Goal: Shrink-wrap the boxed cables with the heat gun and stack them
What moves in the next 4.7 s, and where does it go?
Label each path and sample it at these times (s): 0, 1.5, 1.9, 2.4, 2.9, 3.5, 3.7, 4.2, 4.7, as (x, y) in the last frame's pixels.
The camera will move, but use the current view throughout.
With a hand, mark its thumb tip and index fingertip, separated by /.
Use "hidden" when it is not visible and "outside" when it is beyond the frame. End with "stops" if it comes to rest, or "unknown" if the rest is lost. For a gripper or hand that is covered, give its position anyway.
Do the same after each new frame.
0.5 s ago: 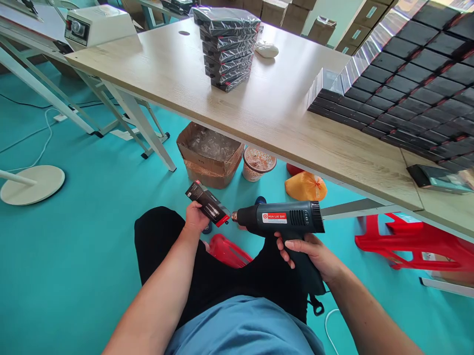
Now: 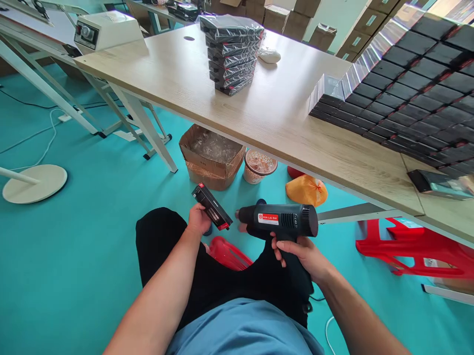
black heat gun: (281, 221) (281, 225) (294, 214) (266, 211) (287, 206) (267, 208) (271, 207) (280, 202) (275, 200)
black boxed cable in film: (213, 206) (213, 209) (223, 205) (217, 207) (225, 204) (216, 206) (218, 206) (223, 204) (223, 205)
left hand: (205, 206)/(208, 200) (204, 205)/(206, 201) (218, 211)/(219, 203) (217, 213)/(222, 206) (216, 210)/(218, 201) stops
right hand: (275, 244)/(269, 239) (277, 247)/(271, 243) (291, 230)/(283, 227) (263, 231)/(261, 227) (277, 223)/(274, 221) (263, 228)/(263, 225) (259, 228)/(259, 226) (275, 221)/(271, 220) (261, 221)/(261, 223)

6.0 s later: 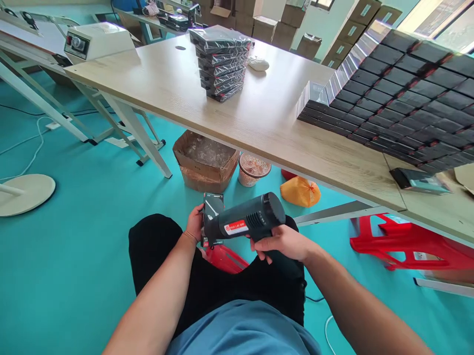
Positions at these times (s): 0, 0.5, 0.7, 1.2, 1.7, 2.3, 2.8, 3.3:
black heat gun: (250, 221) (261, 194) (254, 194) (255, 198) (248, 192) (270, 213) (258, 223) (257, 215)
black boxed cable in film: (213, 213) (217, 220) (214, 222) (216, 223) (216, 220) (216, 216) (202, 213) (202, 212)
right hand: (255, 242)/(254, 239) (248, 215)/(250, 214) (250, 214)/(250, 214) (250, 227)/(251, 223) (245, 217)/(247, 213) (266, 240)/(264, 237) (255, 245)/(253, 244) (252, 237)/(251, 236)

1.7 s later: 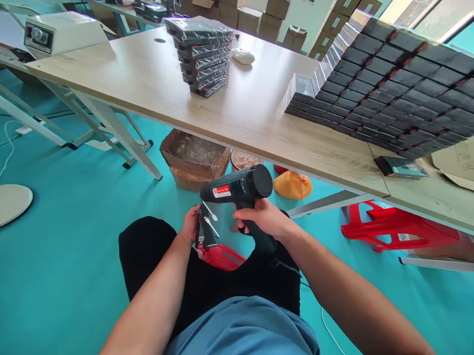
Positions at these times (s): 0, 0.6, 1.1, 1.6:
black heat gun: (239, 189) (262, 209) (251, 220) (250, 211)
black boxed cable in film: (210, 220) (209, 216) (195, 213) (195, 212)
right hand: (237, 214)/(239, 211) (260, 236)/(258, 234) (248, 242)/(247, 241) (246, 234)/(244, 233)

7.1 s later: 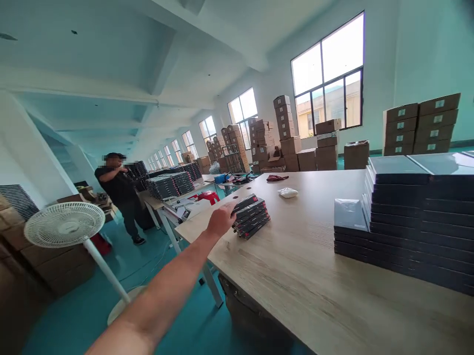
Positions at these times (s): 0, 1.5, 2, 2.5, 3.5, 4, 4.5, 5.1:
black boxed cable in film: (245, 202) hidden hidden outside outside outside outside outside

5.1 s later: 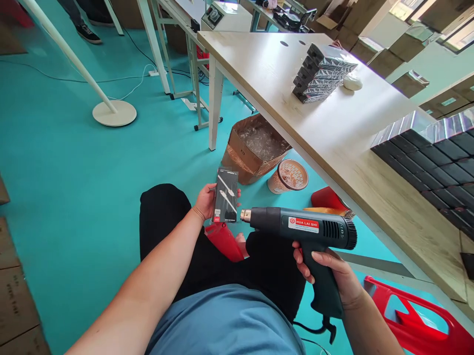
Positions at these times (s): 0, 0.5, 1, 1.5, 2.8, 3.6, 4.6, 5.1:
black heat gun: (311, 230) (285, 235) (279, 197) (271, 203) (294, 209) (307, 210) (290, 193) (279, 200)
black boxed cable in film: (226, 195) (225, 202) (226, 207) (225, 209) (227, 204) (230, 201) (229, 205) (228, 205)
left hand: (218, 183)/(233, 188) (233, 194)/(225, 193) (226, 187)/(234, 197) (227, 188)/(234, 198) (222, 187)/(236, 196) (223, 188)/(238, 193) (227, 191)/(235, 197) (226, 189)/(235, 196)
right hand: (311, 252)/(295, 244) (284, 262)/(276, 254) (269, 218)/(270, 215) (270, 223)/(271, 223) (285, 223)/(278, 219) (299, 224)/(290, 219) (280, 213)/(275, 209) (268, 228)/(270, 231)

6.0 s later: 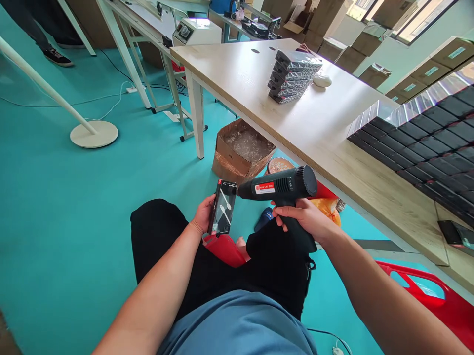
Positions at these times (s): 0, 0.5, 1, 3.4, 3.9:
black heat gun: (283, 187) (275, 216) (274, 221) (283, 186) (280, 189)
left hand: (216, 195)/(226, 201) (213, 194)/(225, 196) (206, 190)/(219, 192) (213, 194)/(225, 198) (211, 193)/(223, 196)
right hand: (273, 210)/(276, 214) (270, 243)/(269, 241) (267, 246)/(265, 245) (273, 207)/(273, 207) (273, 215)/(273, 213)

